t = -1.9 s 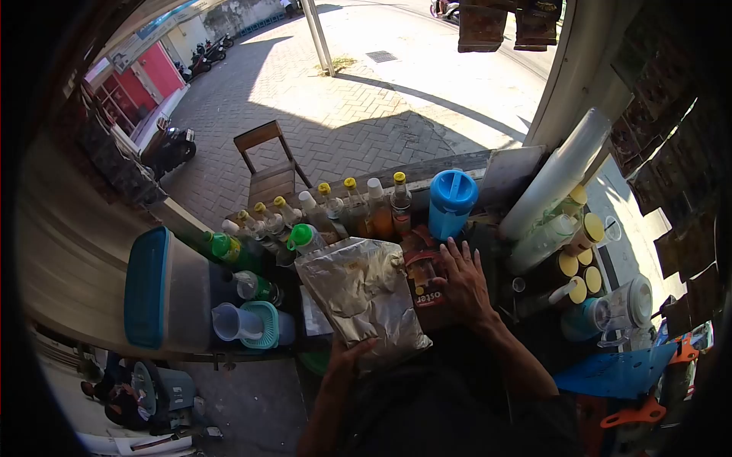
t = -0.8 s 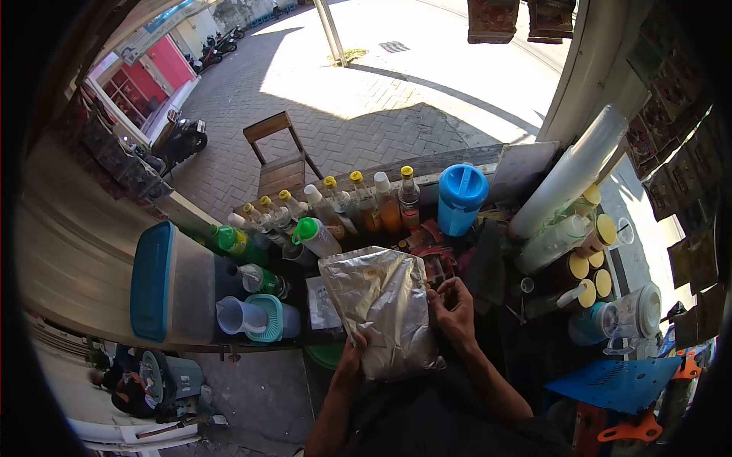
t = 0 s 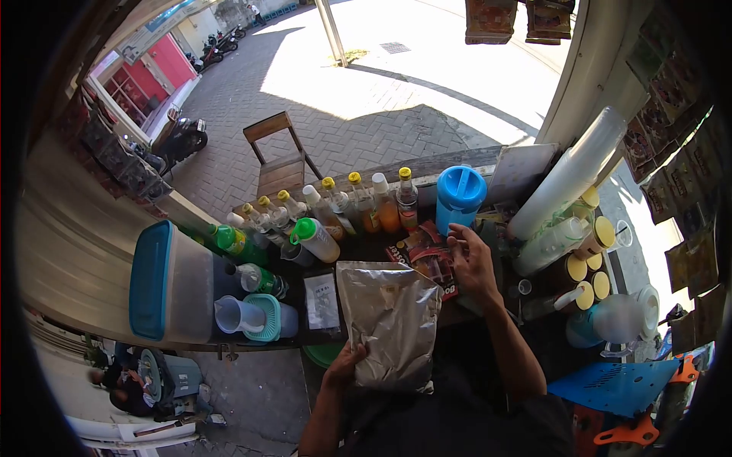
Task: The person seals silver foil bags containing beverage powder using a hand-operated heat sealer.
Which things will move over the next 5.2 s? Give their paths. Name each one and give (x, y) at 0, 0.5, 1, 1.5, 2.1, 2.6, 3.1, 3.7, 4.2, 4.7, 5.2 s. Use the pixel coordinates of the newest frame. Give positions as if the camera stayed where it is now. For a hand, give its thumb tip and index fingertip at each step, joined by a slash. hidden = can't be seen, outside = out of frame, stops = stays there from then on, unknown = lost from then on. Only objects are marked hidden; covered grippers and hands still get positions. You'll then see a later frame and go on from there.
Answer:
large silver foil bag: (389, 322) (388, 318) (387, 325) (334, 269) (329, 271) (333, 275) (275, 343) outside hidden hidden hidden
left hand: (361, 344)/(371, 331) (363, 338)/(374, 327) (369, 340)/(379, 335) (341, 293)/(345, 284) (311, 304)/(331, 286) (340, 313)/(362, 300) (339, 383)/(307, 368) outside outside unknown
right hand: (440, 246)/(451, 224) (403, 271)/(405, 262) (385, 289)/(378, 256) (411, 320)/(400, 292) (363, 381)/(360, 343) (371, 377)/(363, 344) (357, 347)/(354, 320) outside outside outside outside

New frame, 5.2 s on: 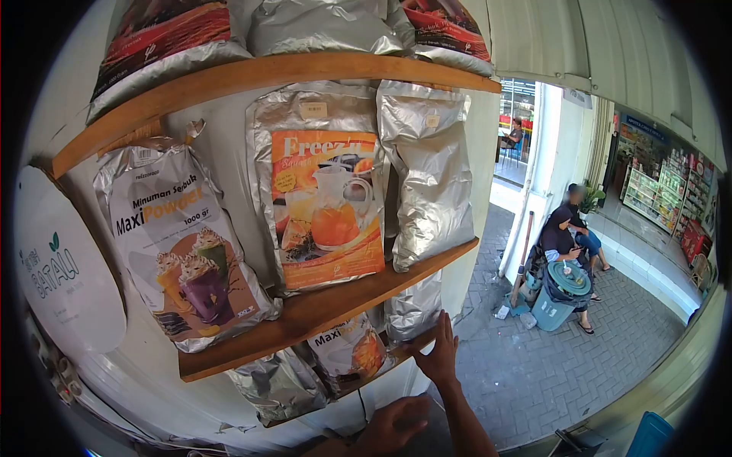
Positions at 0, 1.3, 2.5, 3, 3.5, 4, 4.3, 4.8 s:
silver foil bag with small sticker: (428, 174) (495, 247) hidden hidden hidden hidden hidden hidden
left hand: (422, 429)/(414, 394) (416, 453)/(419, 435) outside unknown
right hand: (409, 345)/(447, 313) (489, 316)/(527, 266) unknown

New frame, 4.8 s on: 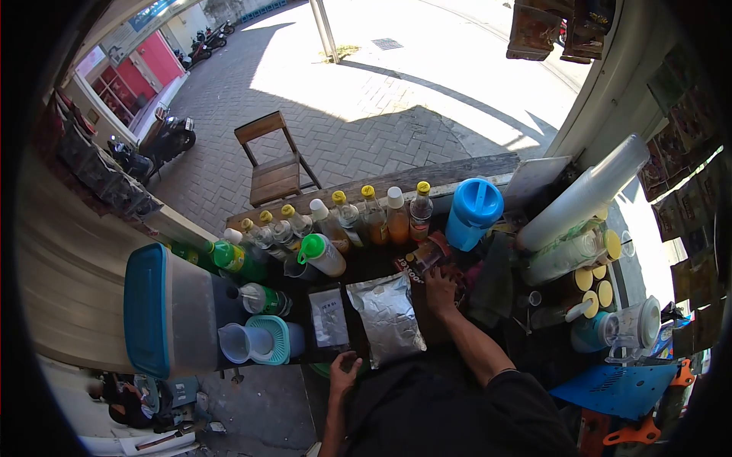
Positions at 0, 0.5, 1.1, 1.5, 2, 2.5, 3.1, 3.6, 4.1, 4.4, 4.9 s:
red Booster paper labels: (430, 265) (442, 264) (389, 316) (358, 346) (239, 383) (134, 319) stops
dark grey-green cloth: (492, 281) (492, 281) (492, 281) (492, 281) (492, 281) (492, 281) (492, 281) (499, 277) (479, 275) (475, 289) (404, 375)
left hand: (360, 358)/(354, 352) (364, 354)/(355, 344) (356, 322)/(360, 319) (340, 356)/(329, 351) (240, 414)/(231, 401) (127, 337)/(113, 333) (375, 330)/(352, 322) (387, 341)/(356, 320) (392, 347)/(385, 333) (396, 352)/(389, 329) (402, 367)/(404, 342)
right hand: (428, 284)/(427, 269) (457, 277)/(454, 267) (426, 315)/(425, 299) (400, 323)/(373, 315) (302, 381)/(293, 359) (387, 340)/(388, 324) (406, 315)/(414, 293) (505, 287)/(519, 275) (478, 292)/(492, 288) (487, 294)/(496, 287) (425, 397)/(444, 376)

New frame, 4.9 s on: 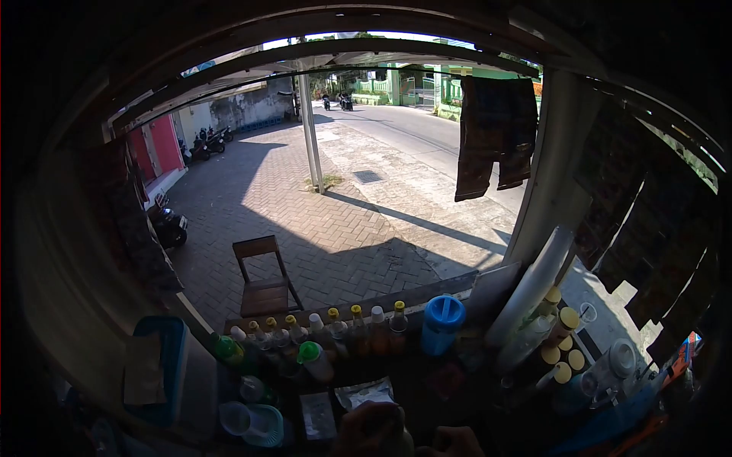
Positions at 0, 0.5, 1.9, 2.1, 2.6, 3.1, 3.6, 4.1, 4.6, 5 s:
dark grey-green cloth: (395, 436) hidden (406, 414) (383, 418) (419, 384) (384, 427) (380, 418) (376, 397) (347, 424) (364, 377)
left hand: (392, 425)/(393, 405) (381, 419)/(404, 396) (378, 409)/(377, 403) (363, 410)/(363, 406) (363, 433)/(346, 431) (377, 446)/(361, 441) (362, 442)/(352, 437) (361, 443)/(352, 438) (352, 438)/(348, 439) (340, 441)/(343, 443)
right hand: (415, 450)/(429, 436) (401, 441)/(416, 408) (398, 445)/(413, 403) (386, 450)/(405, 404) (428, 404)/(429, 375) (398, 428)/(379, 421) (402, 421)/(382, 413) (389, 407)/(372, 397) (360, 420)/(345, 420) (377, 378)/(374, 368)

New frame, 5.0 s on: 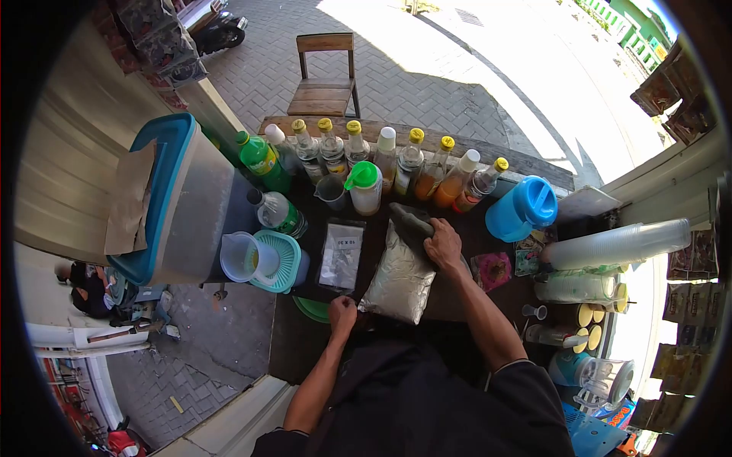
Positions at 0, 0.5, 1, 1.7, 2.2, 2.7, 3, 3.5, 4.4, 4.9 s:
dark grey-green cloth: (414, 228) (407, 269) (386, 285) (406, 237) (420, 244) (419, 238) (437, 259) (455, 295) (413, 263) (397, 274)
left hand: (355, 295)/(356, 298) (371, 274)/(367, 276) (362, 300)/(358, 298) (361, 304)/(358, 307) (360, 303)/(359, 309) (402, 250)/(399, 234) (412, 257)/(403, 233) (392, 261)/(385, 246) (384, 313)/(383, 313) (381, 313)/(384, 312)
right hand: (430, 237)/(431, 223) (412, 275)/(408, 259) (389, 279)/(379, 275) (403, 243)/(392, 231) (426, 244)/(414, 226) (417, 242)/(404, 224) (441, 254)/(437, 241) (458, 305)/(464, 279) (428, 272)/(417, 255) (397, 288)/(389, 262)

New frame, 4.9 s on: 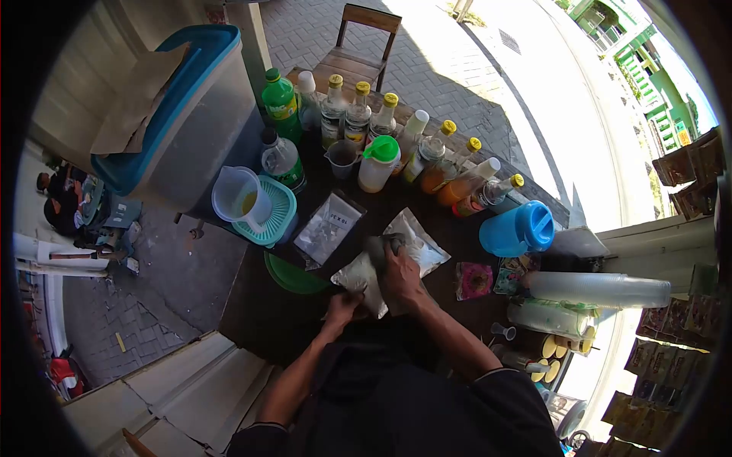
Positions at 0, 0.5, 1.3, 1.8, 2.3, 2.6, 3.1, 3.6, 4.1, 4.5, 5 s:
dark grey-green cloth: (387, 258) (347, 305) (393, 318) (424, 310) (416, 307) (409, 275) (406, 271) (404, 273) (411, 309) (371, 324) (418, 242)
left hand: (358, 294)/(360, 294) (356, 297)/(359, 294) (364, 291)/(358, 297) (374, 307)/(371, 305) (371, 318)/(372, 313) (371, 321)/(369, 321) (377, 320)/(372, 319) (368, 318)/(363, 314) (371, 288)/(358, 257) (341, 280)/(327, 265) (327, 268)/(329, 271)
right hand: (383, 272)/(382, 243) (364, 304)/(348, 281) (406, 326)/(403, 297) (427, 329)/(426, 302) (406, 313)/(422, 290) (391, 293)/(418, 265) (389, 291)/(418, 263) (395, 290)/(418, 262) (410, 325)/(417, 303) (378, 332)/(368, 303) (407, 243)/(407, 234)

